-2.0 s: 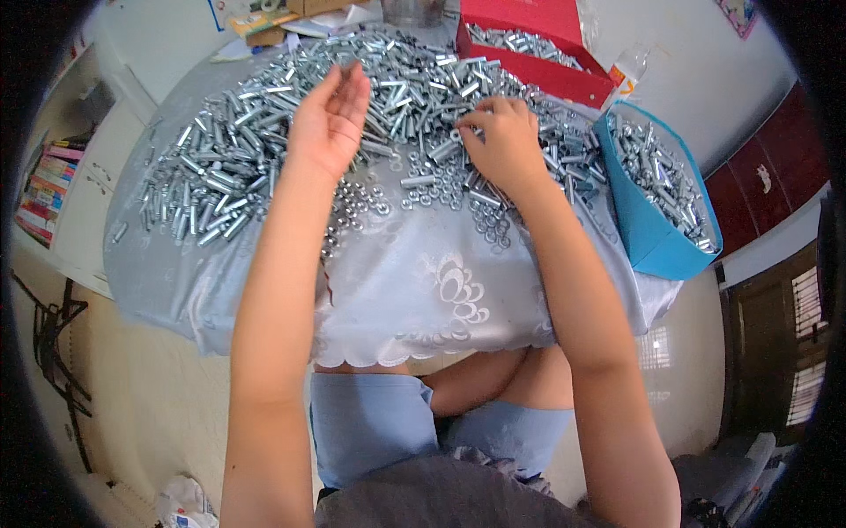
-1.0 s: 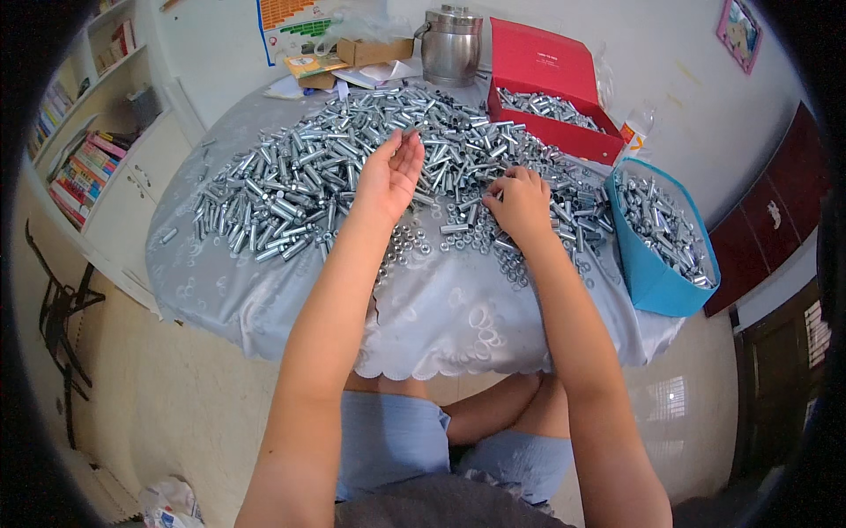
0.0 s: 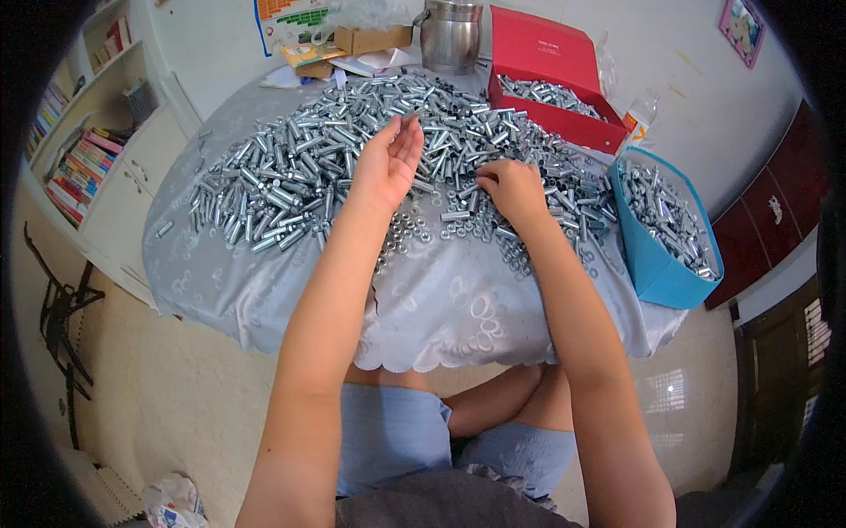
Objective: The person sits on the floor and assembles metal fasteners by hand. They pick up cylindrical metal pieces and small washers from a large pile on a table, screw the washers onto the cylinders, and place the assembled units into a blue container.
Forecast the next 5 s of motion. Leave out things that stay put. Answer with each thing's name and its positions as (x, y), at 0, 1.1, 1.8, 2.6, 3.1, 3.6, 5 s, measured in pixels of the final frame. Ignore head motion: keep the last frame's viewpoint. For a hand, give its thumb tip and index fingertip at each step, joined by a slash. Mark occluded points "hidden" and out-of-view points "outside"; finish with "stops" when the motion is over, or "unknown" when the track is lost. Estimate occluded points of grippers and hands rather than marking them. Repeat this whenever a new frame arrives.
silver sleeve anchor bolt: (408, 119) (454, 148) (450, 146) (456, 151) (430, 141) (429, 138) (459, 151)
left hand: (394, 121)/(402, 120) (440, 139)/(444, 146) (432, 137)/(436, 143) (444, 142)/(444, 150) (417, 136)/(423, 141) (414, 135)/(420, 139) (445, 142)/(447, 149)
right hand: (482, 182)/(482, 177) (484, 153)/(486, 151) (481, 161)/(480, 150) (481, 164)/(487, 155) (459, 198)/(464, 178) (453, 235)/(446, 222) (485, 163)/(489, 153)

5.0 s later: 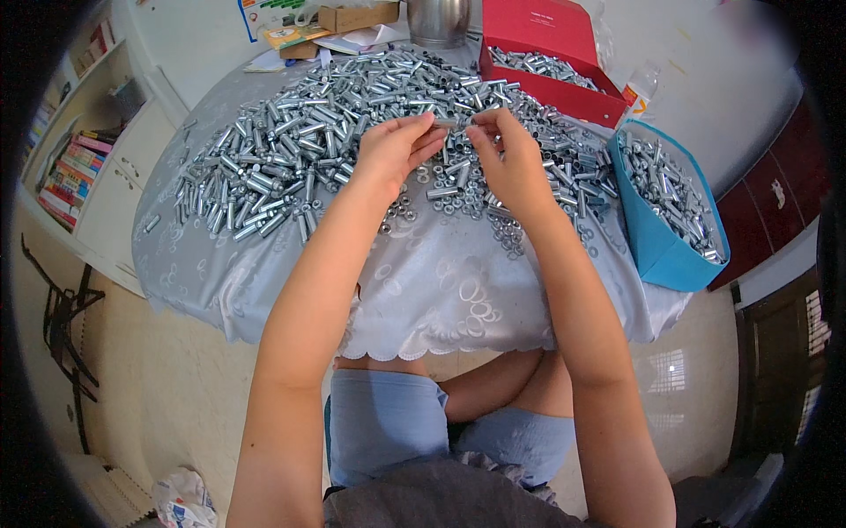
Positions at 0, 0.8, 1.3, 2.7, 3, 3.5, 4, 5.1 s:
silver sleeve anchor bolt: (446, 123) (445, 127) (445, 135) (445, 142) stops
small metal nut: (468, 127) (465, 130) (460, 135) (456, 144) (457, 143) (453, 143) (457, 146) hidden
left hand: (429, 114)/(432, 121) (433, 113)/(433, 119) (443, 112)/(443, 137) (433, 127)/(426, 159) stops
right hand: (472, 134)/(477, 123) (472, 127)/(471, 146) (466, 126)/(459, 153) (453, 159)/(460, 144) (454, 152)/(463, 144) (451, 154)/(459, 145) (454, 155)/(464, 145) (452, 152)/(464, 167)

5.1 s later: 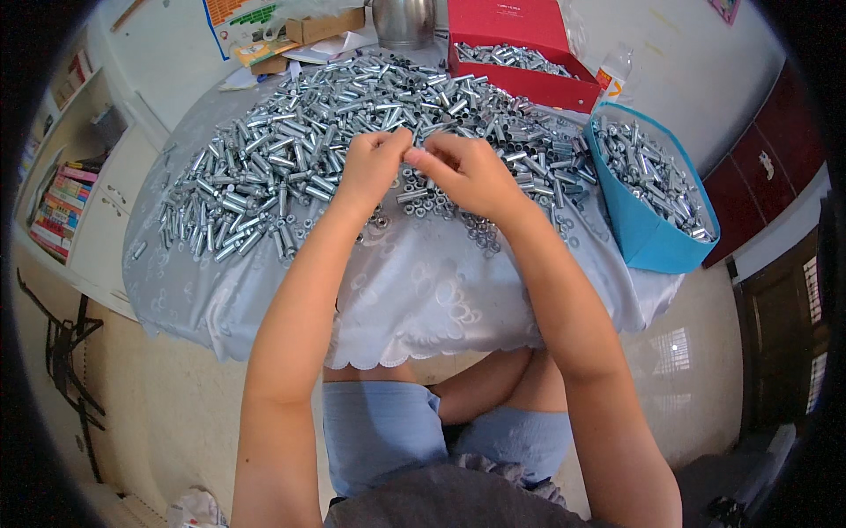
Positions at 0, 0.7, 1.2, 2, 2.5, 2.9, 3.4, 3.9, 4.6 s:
silver sleeve anchor bolt: (412, 149) (415, 146) (414, 148) (411, 148) (421, 149) (419, 144) (407, 136) (407, 145) (379, 148)
left hand: (404, 136)/(400, 166) (410, 132)/(413, 145) (410, 130)/(413, 144) (405, 124)/(402, 161) (415, 121)/(404, 157) (427, 124)/(414, 140) (403, 110)/(400, 142) (400, 115)/(390, 161) (408, 126)/(397, 158)
right hand: (418, 155)/(433, 169) (415, 158)/(434, 161) (413, 162)/(431, 163) (416, 154)/(429, 153) (431, 127)/(451, 176) (438, 119)/(457, 158) (420, 142)/(422, 142) (417, 157)/(424, 155) (447, 114)/(435, 152)

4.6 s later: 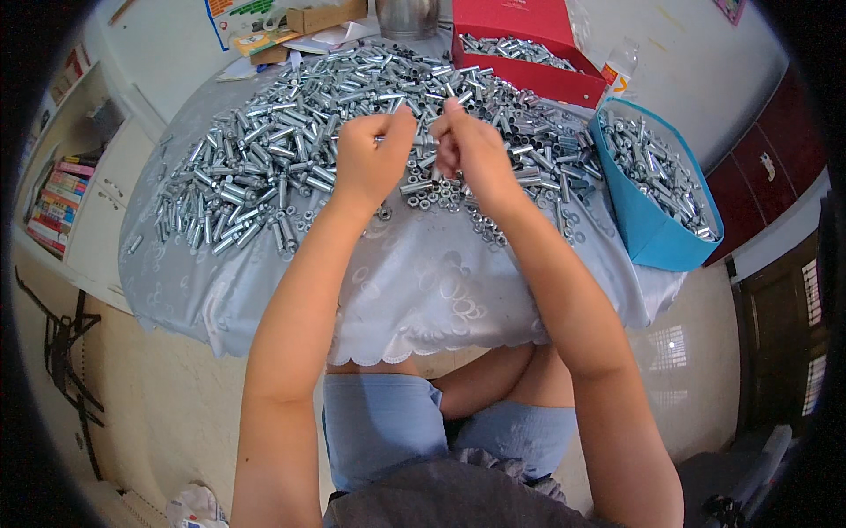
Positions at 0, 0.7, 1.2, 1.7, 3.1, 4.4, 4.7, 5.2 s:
silver metal sleeve tube: hidden (479, 204) (479, 204) (479, 204) (479, 204) (471, 224) (459, 249) (441, 281)
handful of metal sleeves: hidden hidden hidden hidden hidden (482, 127) (473, 132) (501, 118)
left hand: (414, 115)/(401, 148) (320, 96)/(382, 95) (446, 173)/(429, 156) (436, 183)/(434, 165) (426, 171)/(425, 160) (433, 170)/(431, 160) (435, 169)/(431, 161) (420, 149)/(418, 138)
right hand: (454, 104)/(440, 143) (497, 98)/(485, 113) (484, 102)/(473, 118) (484, 103)/(474, 117) (548, 112)/(568, 118) (476, 149)/(492, 122) (468, 145)/(476, 127) (489, 130)/(488, 121)

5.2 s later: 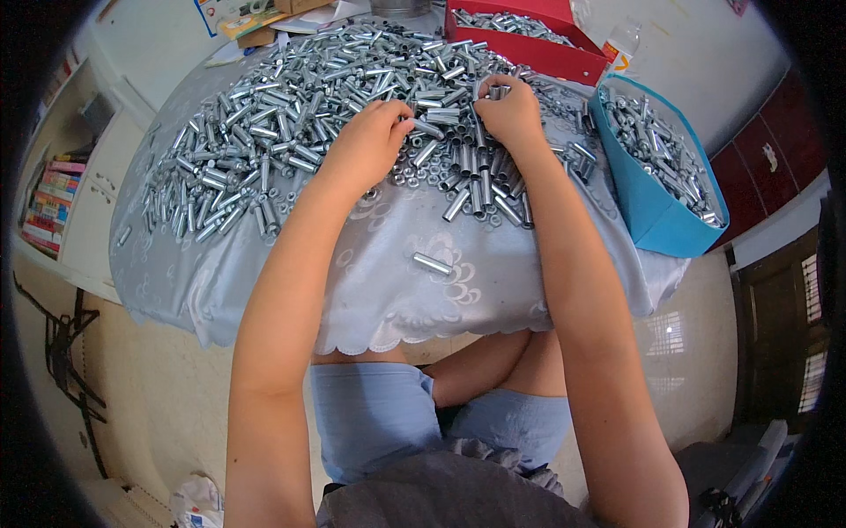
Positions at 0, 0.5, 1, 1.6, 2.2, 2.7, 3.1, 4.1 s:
handful of metal sleeves: (496, 92) (517, 91) (516, 98) (521, 96) (512, 97) (516, 86) (506, 85) hidden
right hand: (484, 105)/(482, 95) (495, 92)/(501, 86) (514, 75)/(517, 66) (539, 79)/(519, 61) (521, 81)/(513, 55) (504, 78)/(516, 53) (499, 88)/(501, 55) (510, 90)/(485, 54)

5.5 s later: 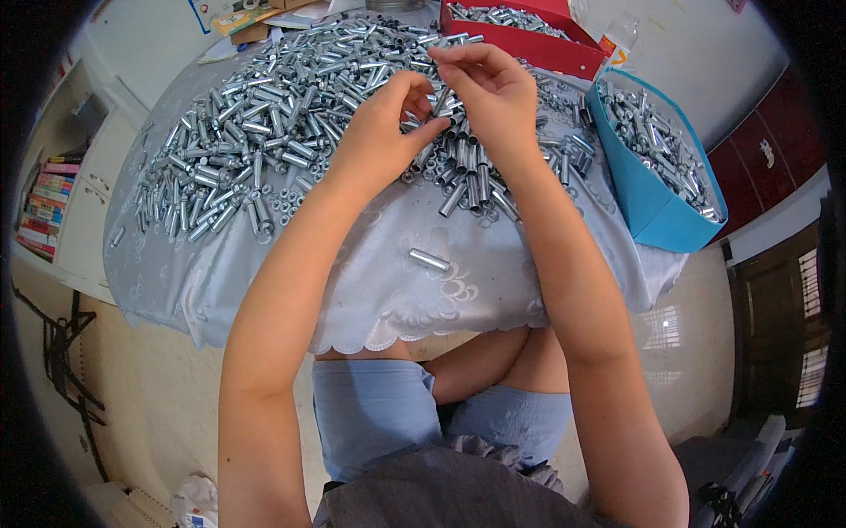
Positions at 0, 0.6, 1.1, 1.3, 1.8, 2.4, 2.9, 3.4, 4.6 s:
silver sleeve anchor bolt: (440, 100) (407, 74) (396, 87) (395, 87) (338, 83) (284, 85) (308, 74) (347, 77) (384, 96)
left hand: (447, 125)/(428, 90) (407, 82)/(397, 65) (383, 60)/(380, 60) (384, 56)/(379, 69) (341, 59)/(349, 84) (281, 76)/(282, 104) (306, 62)/(298, 99) (345, 63)/(329, 96) (387, 81)/(372, 105)
right hand: (445, 68)/(443, 54) (426, 89)/(424, 75) (402, 117)/(418, 103) (409, 106)/(418, 100) (391, 122)/(392, 114) (371, 165)/(353, 159) (384, 164)/(385, 153) (397, 107)/(397, 96) (403, 102)/(401, 95)

